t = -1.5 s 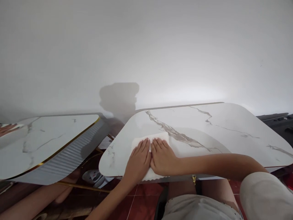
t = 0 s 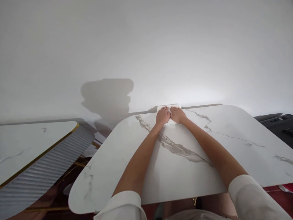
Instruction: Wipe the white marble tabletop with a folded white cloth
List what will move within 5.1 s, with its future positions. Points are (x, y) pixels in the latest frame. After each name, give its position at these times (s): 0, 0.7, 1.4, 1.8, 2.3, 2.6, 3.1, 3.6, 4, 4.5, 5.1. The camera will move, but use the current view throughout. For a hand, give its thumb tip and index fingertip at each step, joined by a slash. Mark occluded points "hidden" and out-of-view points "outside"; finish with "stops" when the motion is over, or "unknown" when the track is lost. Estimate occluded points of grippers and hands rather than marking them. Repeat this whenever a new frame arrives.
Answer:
folded white cloth: (169, 114) (171, 150) (193, 135) (180, 116) (186, 111) (194, 115) (206, 144) (233, 159) (210, 125) (200, 111) (212, 117)
left hand: (168, 111)/(169, 109) (169, 148)/(172, 135) (192, 132)/(192, 124) (180, 114)/(181, 110) (186, 110)/(185, 106) (195, 115)/(193, 109) (205, 146)/(203, 132) (234, 158)/(225, 140) (211, 124)/(208, 116) (201, 110)/(199, 106) (215, 119)/(212, 112)
right hand: (170, 114)/(170, 109) (173, 154)/(173, 139) (197, 137)/(192, 127) (182, 116)/(180, 110) (188, 111)/(185, 106) (197, 116)/(194, 110) (210, 148)/(203, 134) (237, 158)/(227, 142) (212, 125)/(207, 117) (202, 111)/(198, 106) (215, 119)/(211, 112)

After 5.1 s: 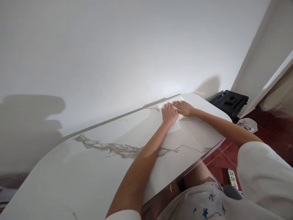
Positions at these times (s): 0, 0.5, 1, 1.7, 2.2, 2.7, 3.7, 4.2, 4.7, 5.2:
folded white cloth: (174, 108) (192, 135) (205, 124) (175, 102) (185, 97) (202, 104) (152, 175) outside (35, 178) (82, 139)
left hand: (175, 109)/(172, 104) (194, 137)/(188, 123) (207, 122)/(201, 114) (177, 101)/(174, 97) (187, 95)/(184, 92) (205, 101)/(200, 97) (152, 180)/(149, 157) outside (14, 181)/(36, 162) (69, 138)/(74, 128)
right hand: (176, 109)/(172, 104) (197, 135)/(188, 125) (208, 122)/(200, 115) (177, 101)/(173, 97) (188, 96)/(184, 92) (206, 102)/(200, 98) (153, 178)/(142, 160) outside (20, 186)/(27, 168) (72, 141)/(77, 131)

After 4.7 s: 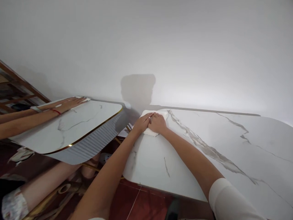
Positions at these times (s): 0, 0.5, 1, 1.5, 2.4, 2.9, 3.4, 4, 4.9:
folded white cloth: (152, 122) (170, 112) (161, 119) (145, 158) (164, 122) (177, 113) (166, 133) (169, 170) (180, 112)
left hand: (149, 118)/(154, 114) (167, 109)/(169, 104) (159, 118)/(164, 112) (140, 156)/(144, 140) (165, 116)/(165, 112) (177, 108)/(179, 106) (165, 129)/(169, 122) (164, 162)/(168, 146) (178, 110)/(179, 106)
right hand: (149, 122)/(151, 115) (167, 111)/(170, 106) (160, 119)/(163, 112) (140, 163)/(147, 143) (163, 122)/(165, 114) (176, 113)/(179, 107) (164, 135)/(167, 124) (167, 176)/(167, 154) (180, 112)/(182, 107)

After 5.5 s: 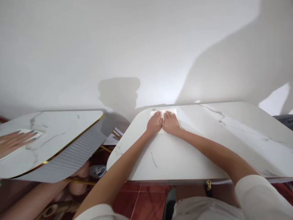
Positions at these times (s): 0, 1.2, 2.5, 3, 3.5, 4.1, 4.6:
folded white cloth: (163, 121) (177, 109) (197, 162) (191, 120) (186, 106) (190, 114) (211, 155)
left hand: (162, 118)/(163, 113) (176, 106)/(177, 105) (193, 161)/(193, 143) (190, 117)/(191, 113) (185, 104)/(186, 105) (189, 112)/(188, 108) (208, 156)/(206, 137)
right hand: (164, 120)/(165, 113) (179, 108)/(177, 104) (200, 165)/(194, 147) (193, 121)/(191, 114) (187, 106)/(186, 103) (191, 115)/(190, 109) (215, 160)/(208, 141)

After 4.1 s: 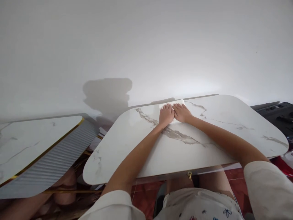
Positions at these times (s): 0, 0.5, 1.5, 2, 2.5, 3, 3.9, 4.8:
folded white cloth: (173, 111) (189, 149) (183, 102) (186, 110) (201, 152) (204, 123) (196, 104) (218, 145)
left hand: (172, 110)/(172, 105) (186, 150)/(186, 133) (182, 100)/(184, 99) (185, 109)/(185, 104) (201, 153)/(199, 135) (202, 121)/(200, 114) (196, 102)/(195, 98) (220, 142)/(218, 129)
right hand: (174, 112)/(173, 106) (191, 154)/(185, 136) (184, 102)/(183, 98) (187, 111)/(185, 105) (206, 155)/(197, 138) (205, 123)/(200, 115) (199, 103)/(196, 97) (223, 142)/(214, 128)

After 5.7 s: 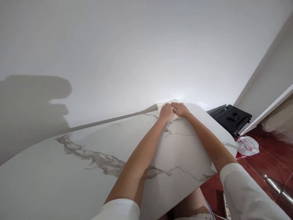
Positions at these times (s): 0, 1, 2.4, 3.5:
folded white cloth: (170, 111) (197, 166) (179, 114) (201, 126)
left hand: (172, 109)/(171, 104) (201, 164)/(195, 145) (182, 115)/(180, 108) (206, 126)/(200, 117)
right hand: (173, 108)/(170, 104) (202, 161)/(192, 146) (182, 114)/(178, 108) (204, 124)/(198, 117)

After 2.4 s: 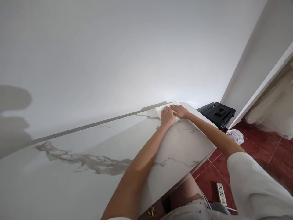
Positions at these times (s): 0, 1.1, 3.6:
folded white cloth: (169, 113) (190, 122) (101, 196)
left hand: (172, 113)/(170, 107) (195, 120)/(189, 114) (115, 191)/(122, 166)
right hand: (172, 113)/(169, 108) (193, 119)/(187, 114) (93, 206)/(83, 187)

